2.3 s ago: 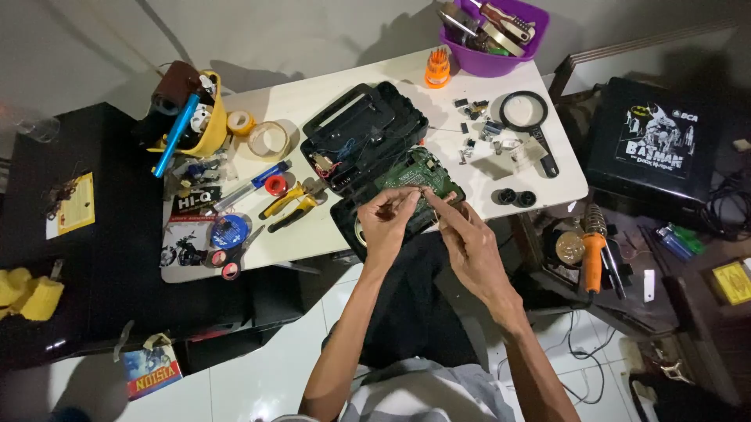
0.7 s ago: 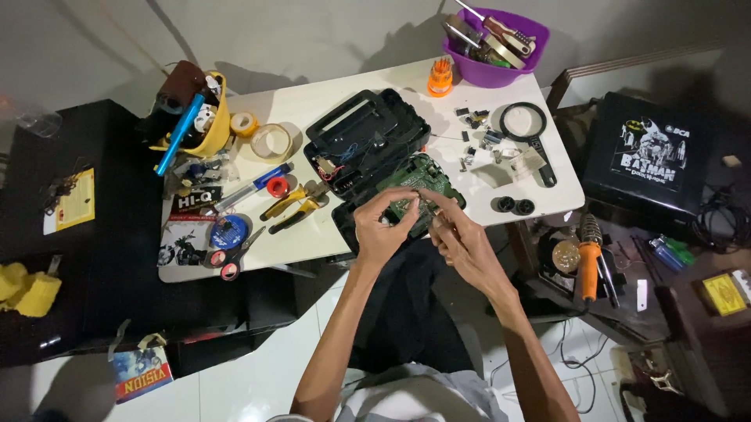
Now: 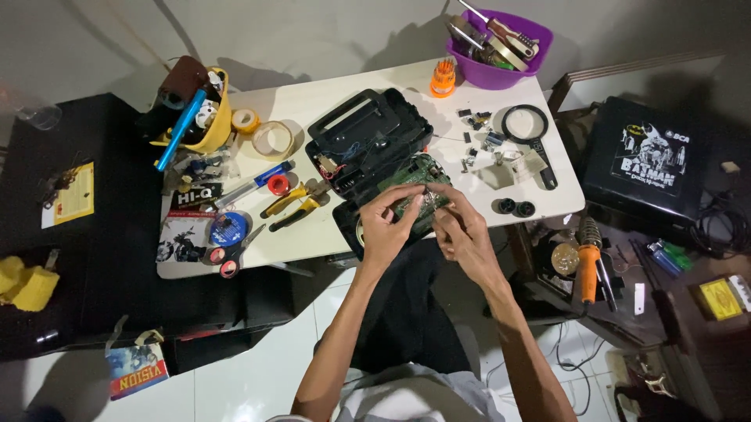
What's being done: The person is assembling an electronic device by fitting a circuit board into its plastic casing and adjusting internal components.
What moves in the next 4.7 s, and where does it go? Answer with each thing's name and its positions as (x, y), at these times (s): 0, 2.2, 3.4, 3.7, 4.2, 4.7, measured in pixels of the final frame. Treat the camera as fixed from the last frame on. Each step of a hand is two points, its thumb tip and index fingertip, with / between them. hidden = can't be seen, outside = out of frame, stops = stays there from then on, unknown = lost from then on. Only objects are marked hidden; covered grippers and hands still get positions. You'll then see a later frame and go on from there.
black radio casing half with handle: (368, 141) (368, 141) (369, 131) (375, 130) (379, 125) (383, 132)
small metal tool: (433, 200) (441, 195) (444, 201) (447, 205) (440, 203) (432, 181)
right hand: (442, 209)/(427, 184) (449, 200)/(439, 171) (457, 210)/(445, 189) (454, 210)/(440, 195) (445, 209)/(436, 186) (438, 185)/(426, 162)

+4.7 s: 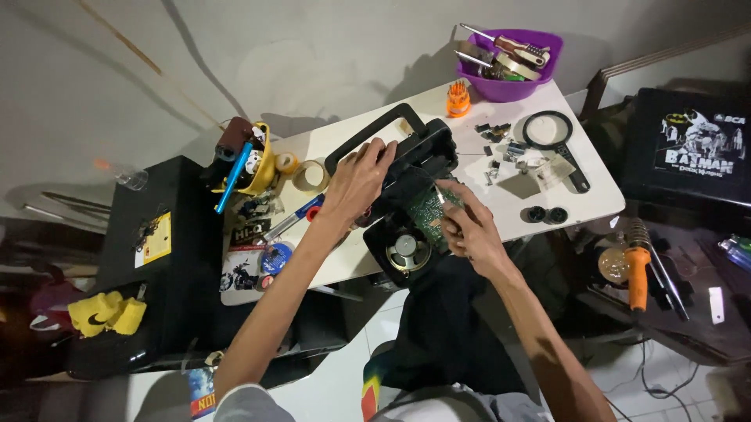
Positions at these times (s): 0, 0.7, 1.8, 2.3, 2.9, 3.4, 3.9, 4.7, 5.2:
black radio casing half with handle: (397, 161) (392, 168) (391, 172) (389, 174) (382, 172) (377, 170) (373, 168) stops
radio casing half with circuit board and speaker: (418, 232) (418, 232) (418, 232) (428, 230) (417, 215) (405, 205) stops
small metal tool: (444, 200) (434, 186) (466, 240) (472, 234) (450, 213) (432, 190) (422, 193) (416, 157) (413, 156)
left hand: (382, 167)/(391, 148) (384, 174)/(392, 153) (385, 174)/(393, 156) (385, 180)/(390, 160) (392, 166)/(385, 151) (398, 182)/(385, 165) (411, 214)/(387, 160) (415, 218)/(385, 158) (413, 221)/(385, 155)
right hand: (449, 203)/(436, 183) (437, 191)/(422, 181) (469, 247)/(461, 223) (471, 242)/(469, 215) (453, 226)/(449, 201) (434, 202)/(428, 174) (427, 204)/(421, 178) (417, 158)/(402, 147) (413, 156)/(405, 144)

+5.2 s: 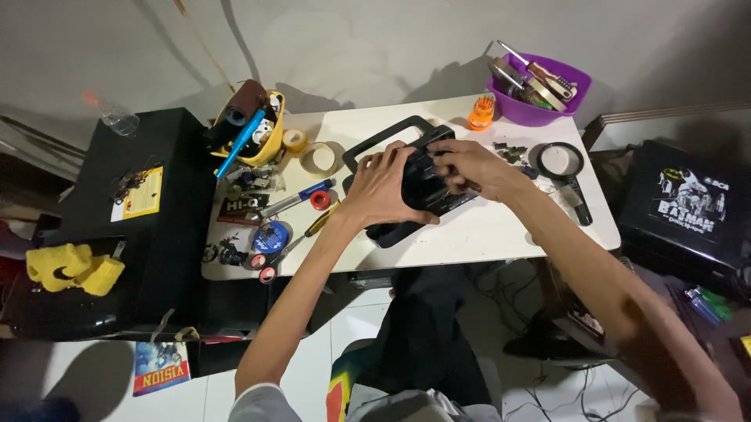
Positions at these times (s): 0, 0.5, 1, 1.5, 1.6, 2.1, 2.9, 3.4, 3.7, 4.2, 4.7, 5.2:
small metal tool: (439, 161) (439, 157) (438, 162) (436, 165) (436, 165) (436, 161) (436, 161) (434, 160) (433, 159) (427, 158) (424, 155) (429, 152)
left hand: (435, 225)/(416, 154) (436, 223)/(414, 148) (437, 224)/(411, 153) (437, 226)/(417, 163) (437, 225)/(414, 167) (436, 221)/(411, 174) (436, 223)/(419, 165) (436, 222)/(414, 168) (438, 223)/(416, 168) (436, 222)/(417, 166) (437, 220)/(410, 177) (436, 218)/(408, 171)
right hand: (440, 160)/(431, 146) (440, 158)/(433, 144) (446, 164)/(434, 153) (442, 170)/(421, 158) (441, 170)/(423, 158) (439, 164)/(425, 152) (438, 167)/(426, 158) (438, 166)/(424, 155) (438, 165)/(424, 154) (422, 163)/(418, 155) (430, 160)/(426, 153) (428, 156)/(427, 148)

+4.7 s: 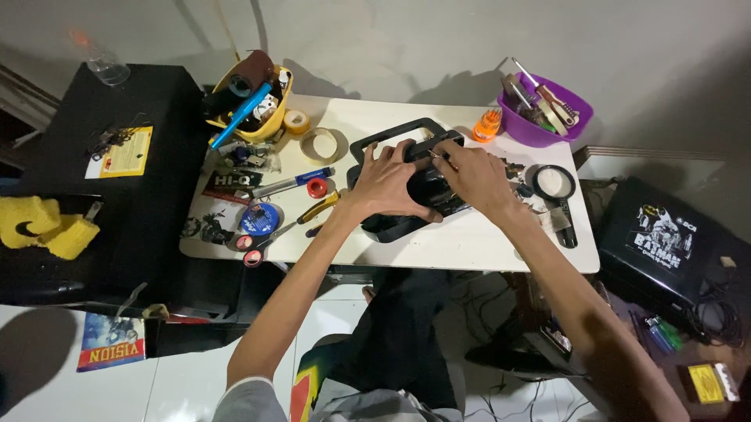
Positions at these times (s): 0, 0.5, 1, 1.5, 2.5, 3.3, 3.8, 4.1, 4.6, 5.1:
radio casing half with circuit board and speaker: (417, 210) (417, 210) (418, 204) (419, 202) (425, 195) stops
small metal tool: (437, 156) (443, 154) (447, 149) (450, 153) (446, 154) (449, 154) (448, 152) (454, 150) (458, 153) (463, 156)
left hand: (443, 223)/(419, 176) (441, 221)/(417, 170) (437, 214)/(420, 166) (439, 181)/(421, 160) (416, 163)/(423, 144) (423, 160)/(424, 146) (423, 158)/(425, 150) (421, 155)/(425, 149) (419, 156)/(423, 149) (423, 152)/(423, 146)
right hand: (442, 162)/(438, 155) (441, 157)/(442, 149) (439, 150)/(441, 142) (440, 151)/(441, 145) (443, 154)/(434, 144) (442, 155)/(432, 145) (447, 152)/(436, 143) (457, 151)/(445, 145) (453, 160)/(443, 147) (457, 160)/(454, 153)

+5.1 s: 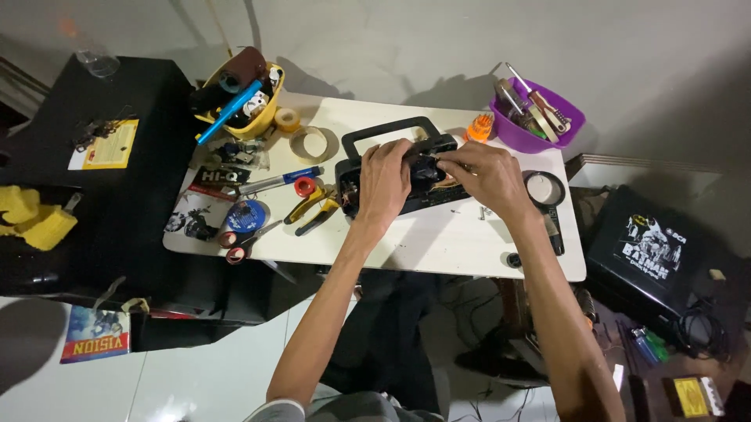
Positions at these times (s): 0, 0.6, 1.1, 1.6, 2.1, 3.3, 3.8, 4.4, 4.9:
left hand: (410, 156)/(410, 151) (412, 158)/(410, 150) (412, 164)/(409, 150) (414, 163)/(412, 152) (415, 158)/(413, 153) (405, 168)/(418, 149) stops

